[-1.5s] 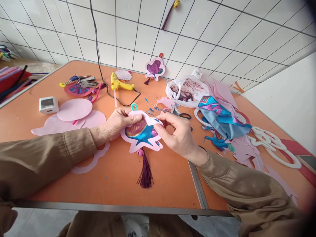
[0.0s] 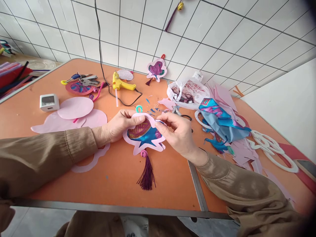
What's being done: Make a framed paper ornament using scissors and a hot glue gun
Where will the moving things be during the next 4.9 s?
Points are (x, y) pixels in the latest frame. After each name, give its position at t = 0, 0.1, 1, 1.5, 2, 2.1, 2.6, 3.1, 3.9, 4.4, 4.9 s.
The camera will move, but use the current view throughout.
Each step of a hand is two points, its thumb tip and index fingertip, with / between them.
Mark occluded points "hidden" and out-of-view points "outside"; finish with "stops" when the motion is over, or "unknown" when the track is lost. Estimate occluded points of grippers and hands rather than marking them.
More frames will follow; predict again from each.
pink-framed blue ornament with purple tassel: (144, 134) (144, 134) (150, 127) (151, 129) (151, 131) (151, 131) (153, 130) (154, 128) (147, 124) (151, 130) (143, 141)
left hand: (149, 117)/(138, 129) (149, 117)/(138, 129) (149, 112)/(137, 123) (152, 115)/(139, 126) (152, 118)/(140, 128) (152, 118)/(141, 128) (152, 118)/(141, 129) (150, 118)/(142, 126) (151, 105)/(148, 102) (150, 118)/(147, 110) (147, 119)/(137, 118)
right hand: (157, 122)/(158, 128) (157, 122)/(158, 128) (160, 114)/(161, 120) (159, 115)/(161, 124) (158, 115)/(163, 125) (159, 115)/(164, 125) (161, 113)/(164, 123) (165, 110)/(167, 122) (161, 117)/(168, 128) (160, 118)/(174, 130) (143, 123)/(150, 127)

